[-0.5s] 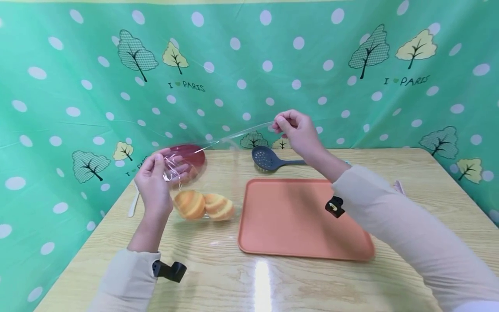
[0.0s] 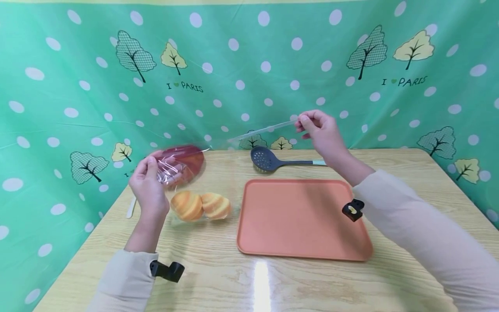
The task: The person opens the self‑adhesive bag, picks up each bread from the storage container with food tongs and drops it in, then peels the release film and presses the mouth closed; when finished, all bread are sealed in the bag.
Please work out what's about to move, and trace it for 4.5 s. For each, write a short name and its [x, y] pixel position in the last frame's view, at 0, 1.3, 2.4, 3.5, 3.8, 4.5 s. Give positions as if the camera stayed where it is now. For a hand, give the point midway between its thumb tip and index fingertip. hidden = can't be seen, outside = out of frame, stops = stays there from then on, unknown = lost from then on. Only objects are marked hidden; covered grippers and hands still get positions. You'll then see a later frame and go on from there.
thin clear release film strip: [261, 131] [283, 217] [279, 261] [294, 274] stops
right hand: [296, 117] [271, 176] [293, 272] [322, 298] [321, 289] [264, 191]

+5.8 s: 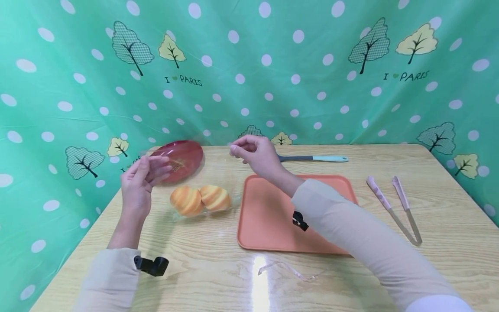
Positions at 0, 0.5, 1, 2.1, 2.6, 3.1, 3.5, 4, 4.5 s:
left hand: [149, 157] [146, 160] [144, 156] [148, 165] [155, 168] [152, 165] [151, 162] [155, 168] [162, 150]
right hand: [227, 148] [229, 147] [230, 146] [235, 154] [234, 155] [237, 151] [239, 152] [240, 154] [222, 157]

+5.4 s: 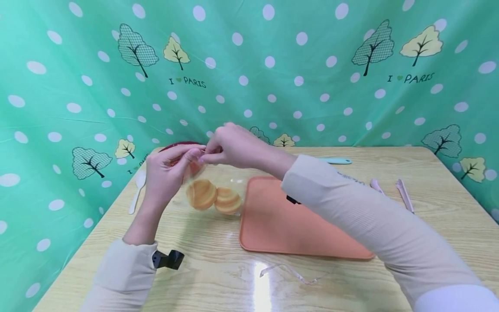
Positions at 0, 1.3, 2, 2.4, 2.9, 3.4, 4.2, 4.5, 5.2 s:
clear plastic bag with bread rolls: [214, 187] [212, 187] [211, 186] [210, 184] [209, 185] [199, 189] [200, 205] [202, 205] [207, 207]
left hand: [197, 149] [192, 147] [178, 143] [171, 143] [164, 150] [145, 154] [166, 158] [168, 158] [182, 169]
right hand: [206, 164] [246, 183] [251, 178] [255, 173] [249, 171] [236, 175] [229, 172] [232, 168] [220, 195]

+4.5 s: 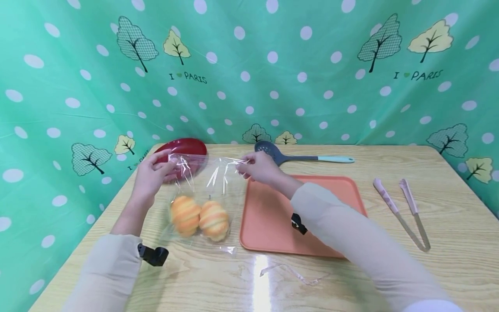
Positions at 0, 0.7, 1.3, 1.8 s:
clear plastic bag with bread rolls: [202, 204] [207, 206] [207, 206] [208, 212]
left hand: [167, 155] [182, 167] [195, 206] [193, 207]
right hand: [233, 166] [220, 194] [215, 218] [215, 225]

